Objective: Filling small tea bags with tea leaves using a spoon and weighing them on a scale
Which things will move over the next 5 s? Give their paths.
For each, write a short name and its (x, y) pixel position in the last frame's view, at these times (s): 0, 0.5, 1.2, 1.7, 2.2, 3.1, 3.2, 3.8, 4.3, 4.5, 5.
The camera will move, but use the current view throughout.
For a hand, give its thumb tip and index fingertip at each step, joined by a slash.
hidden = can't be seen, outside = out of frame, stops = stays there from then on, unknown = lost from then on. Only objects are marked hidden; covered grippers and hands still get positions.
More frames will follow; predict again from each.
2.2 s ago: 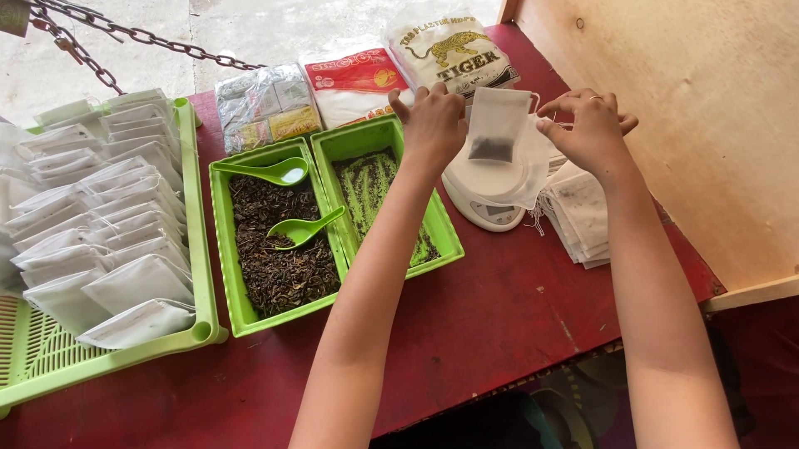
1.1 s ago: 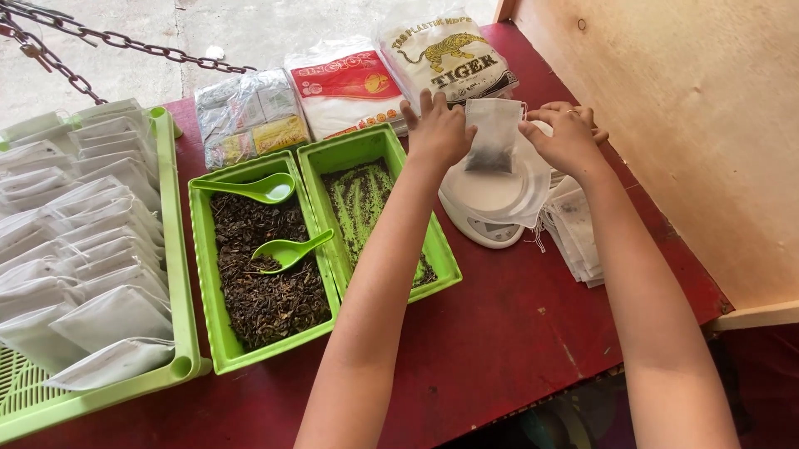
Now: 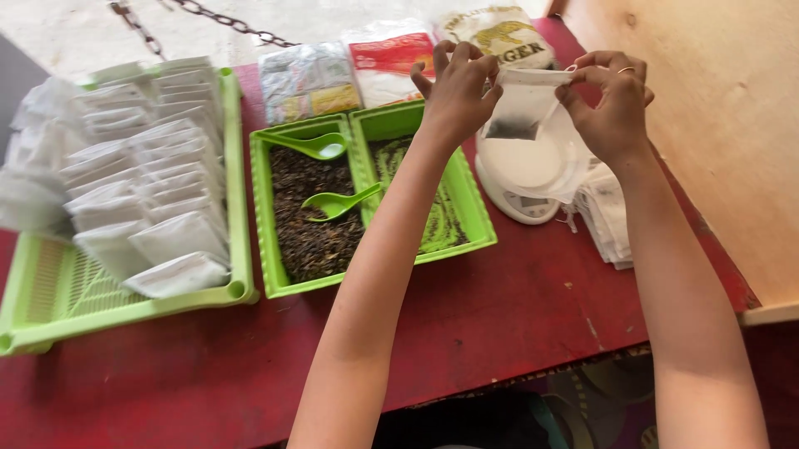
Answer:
white filled tea bag: (522, 105) (294, 111) outside (28, 197) hidden hidden hidden hidden hidden (31, 203) (31, 203)
white drawstring tea bag: hidden hidden hidden hidden hidden hidden (586, 125) (584, 125) (588, 68) (535, 36) (338, 87)
left hand: (495, 90)/(492, 88) (256, 104)/(242, 100) outside (24, 233)/(8, 227) (37, 194)/(13, 185) (528, 119)/(522, 99) (569, 126)/(560, 109) (586, 133)/(578, 105) (577, 114)/(553, 104) (530, 61)/(503, 51) (323, 83)/(322, 85)
right hand: (556, 92)/(562, 83) (324, 81)/(332, 77) outside (31, 175)/(23, 163) (91, 166)/(70, 154) (561, 76)/(552, 71) (617, 82)/(614, 84) (587, 133)/(591, 133) (617, 83)/(619, 80) (558, 54)/(561, 51) (364, 79)/(362, 63)

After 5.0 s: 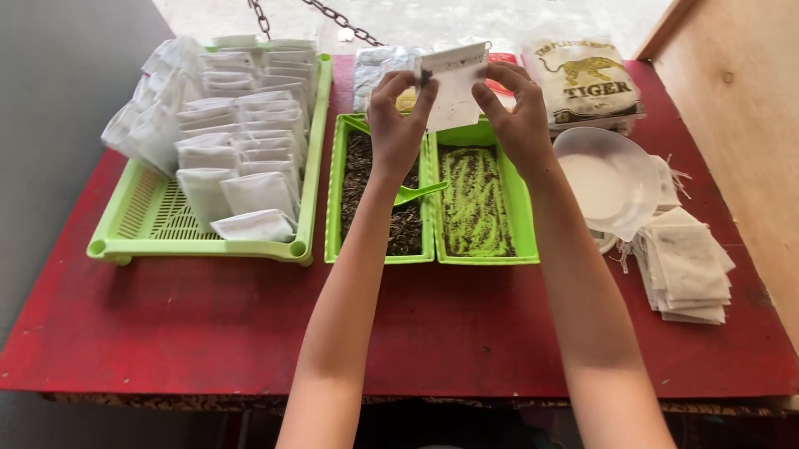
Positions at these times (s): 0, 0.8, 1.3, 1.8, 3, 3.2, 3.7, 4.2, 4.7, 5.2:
white drawstring tea bag: (452, 87) (420, 128) (427, 135) (430, 139) (419, 128) (416, 146) (413, 146) (414, 139) (419, 126) (414, 129)
left hand: (436, 81)/(433, 83) (411, 111)/(410, 105) (403, 131)/(400, 128) (434, 147)/(397, 122) (431, 147)/(407, 104) (435, 134)/(414, 129) (418, 130)/(410, 127) (423, 120)/(405, 108) (420, 157)/(416, 164) (416, 143)/(418, 153)
right hand: (474, 85)/(473, 71) (458, 123)/(458, 113) (440, 131)/(439, 124) (425, 129)/(445, 131) (438, 121)/(442, 115) (433, 127)/(434, 122) (428, 128)/(433, 124) (442, 118)/(445, 111) (449, 108)/(452, 99) (444, 108)/(447, 101)

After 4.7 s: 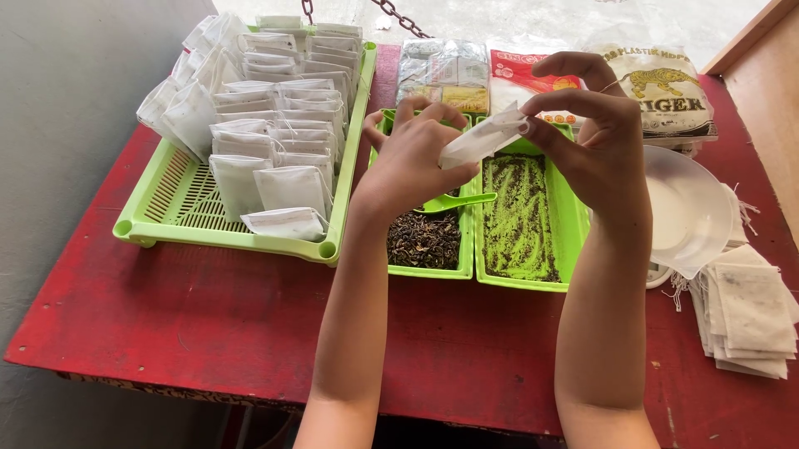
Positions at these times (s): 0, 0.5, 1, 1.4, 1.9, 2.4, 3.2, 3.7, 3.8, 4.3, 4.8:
white drawstring tea bag: (482, 138) (476, 141) (466, 145) (432, 135) (425, 137) (426, 142) (424, 146) (411, 155) (414, 157) (428, 156) (418, 141)
green plastic spoon: (449, 202) (449, 202) (449, 202) (449, 202) (433, 176) (434, 170) (458, 174) (496, 131) (496, 129) (474, 116) (467, 85)
left hand: (473, 170)/(466, 176) (473, 155)/(470, 165) (490, 199)/(475, 102) (416, 161)/(419, 149) (405, 165)/(408, 155) (405, 167)/(410, 161) (400, 170)/(405, 165) (388, 180)/(394, 176) (387, 183)/(393, 179) (438, 181)/(408, 181) (426, 162)/(406, 160)
right hand: (518, 121)/(524, 111) (511, 119)/(517, 112) (498, 125)/(504, 117) (481, 159)/(489, 152) (466, 167)/(470, 162) (462, 153)/(465, 154) (496, 148)/(496, 148) (555, 102)/(557, 100) (561, 97)/(559, 99) (524, 98)/(523, 102) (532, 91)/(525, 88)

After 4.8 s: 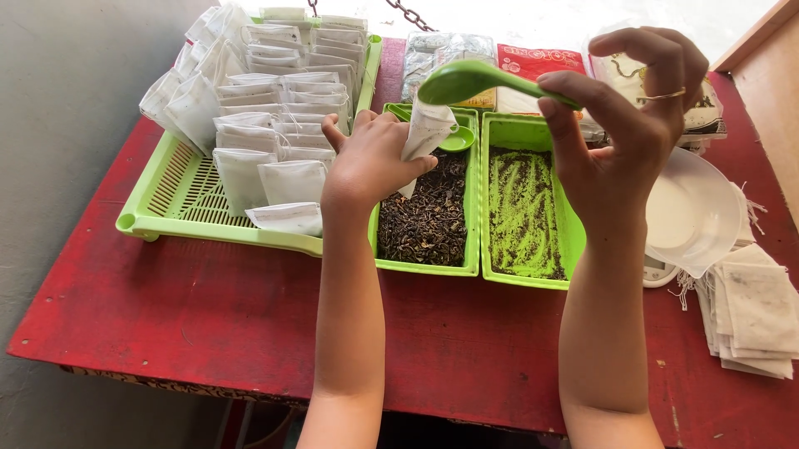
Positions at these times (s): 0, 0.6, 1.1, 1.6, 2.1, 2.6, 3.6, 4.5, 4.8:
white drawstring tea bag: (424, 137) (423, 135) (455, 123) (476, 121) (477, 86) (502, 77) (502, 83) (516, 111) (515, 86)
green plastic spoon: (484, 80) (452, 194) (444, 203) stops
left hand: (433, 158)/(412, 157) (426, 163)/(406, 152) (458, 156)/(434, 135) (472, 166)/(442, 140) (477, 134)/(438, 138) (477, 137)/(474, 134) (473, 149)/(464, 141) (485, 128)/(485, 129) (486, 114)/(486, 125)
right hand: (547, 87)/(540, 84) (483, 160)/(484, 166) (463, 140)/(474, 134) (508, 115)/(510, 104) (481, 145)/(480, 128) (475, 128)/(482, 119) (484, 149)/(495, 135) (507, 120)/(504, 107) (503, 122)/(506, 104)

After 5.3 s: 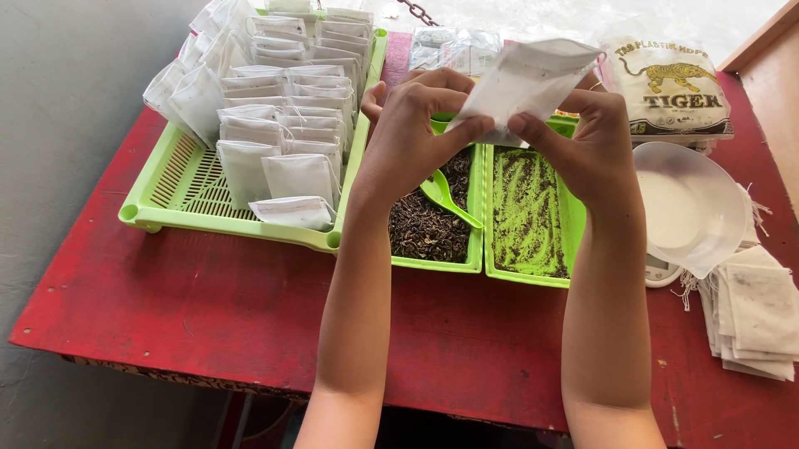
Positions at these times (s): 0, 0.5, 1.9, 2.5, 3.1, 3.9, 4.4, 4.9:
white drawstring tea bag: (524, 90) (502, 119) (485, 149) (481, 140) (475, 156) (463, 149) (453, 124) (445, 117)
left hand: (495, 120)/(490, 120) (507, 141)/(487, 91) (485, 125)/(478, 121) (493, 143)/(476, 111) (474, 123)/(472, 132) (507, 175)/(496, 104) (437, 161)/(441, 137) (419, 149)/(424, 139)
right hand: (510, 119)/(515, 99) (516, 112)/(519, 94) (507, 112)/(497, 115) (502, 120)/(512, 115) (493, 136)/(498, 133) (490, 130)/(496, 124) (500, 131)/(504, 115) (471, 222)/(500, 223)

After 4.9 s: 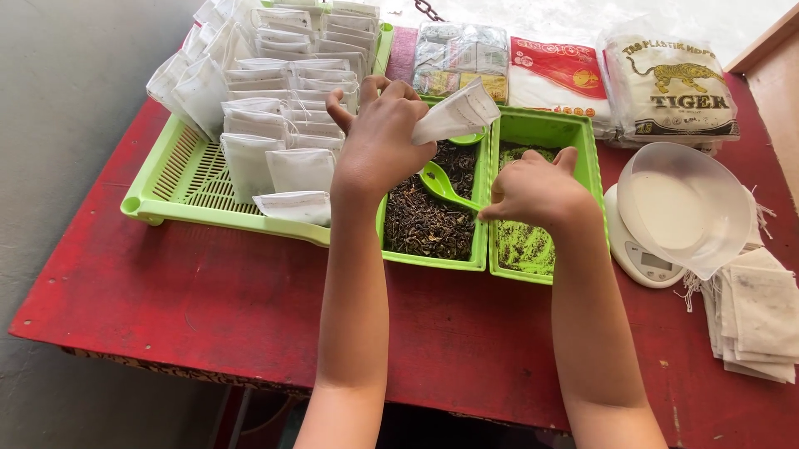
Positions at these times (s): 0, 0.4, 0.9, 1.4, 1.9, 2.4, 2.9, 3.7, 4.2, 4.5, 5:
white drawstring tea bag: (454, 115) (459, 117) (459, 118) (454, 119) (438, 123) (435, 145) (443, 127) (431, 112) (468, 104) (490, 100) (488, 123)
green plastic spoon: (446, 188) (455, 154) (452, 160) (465, 171) (496, 152) (521, 115) (505, 85) (475, 158) (462, 185) stops
left hand: (427, 146)/(432, 137) (428, 148)/(428, 141) (426, 144)/(428, 141) (421, 148)/(425, 142) (399, 151)/(406, 150) (387, 172)/(395, 166) (450, 159)/(424, 164) (427, 143)/(412, 132) (463, 136)/(445, 114) (497, 136)/(466, 112) (488, 186)/(474, 136)
right hand: (477, 221)/(507, 222) (493, 145)/(506, 137) (469, 153)/(492, 159) (491, 145)/(495, 149) (536, 121)/(548, 122) (596, 87)/(592, 91) (568, 84)/(561, 83) (517, 129)/(519, 133) (479, 159)/(489, 137) (498, 111)/(508, 104) (519, 115)/(519, 110)

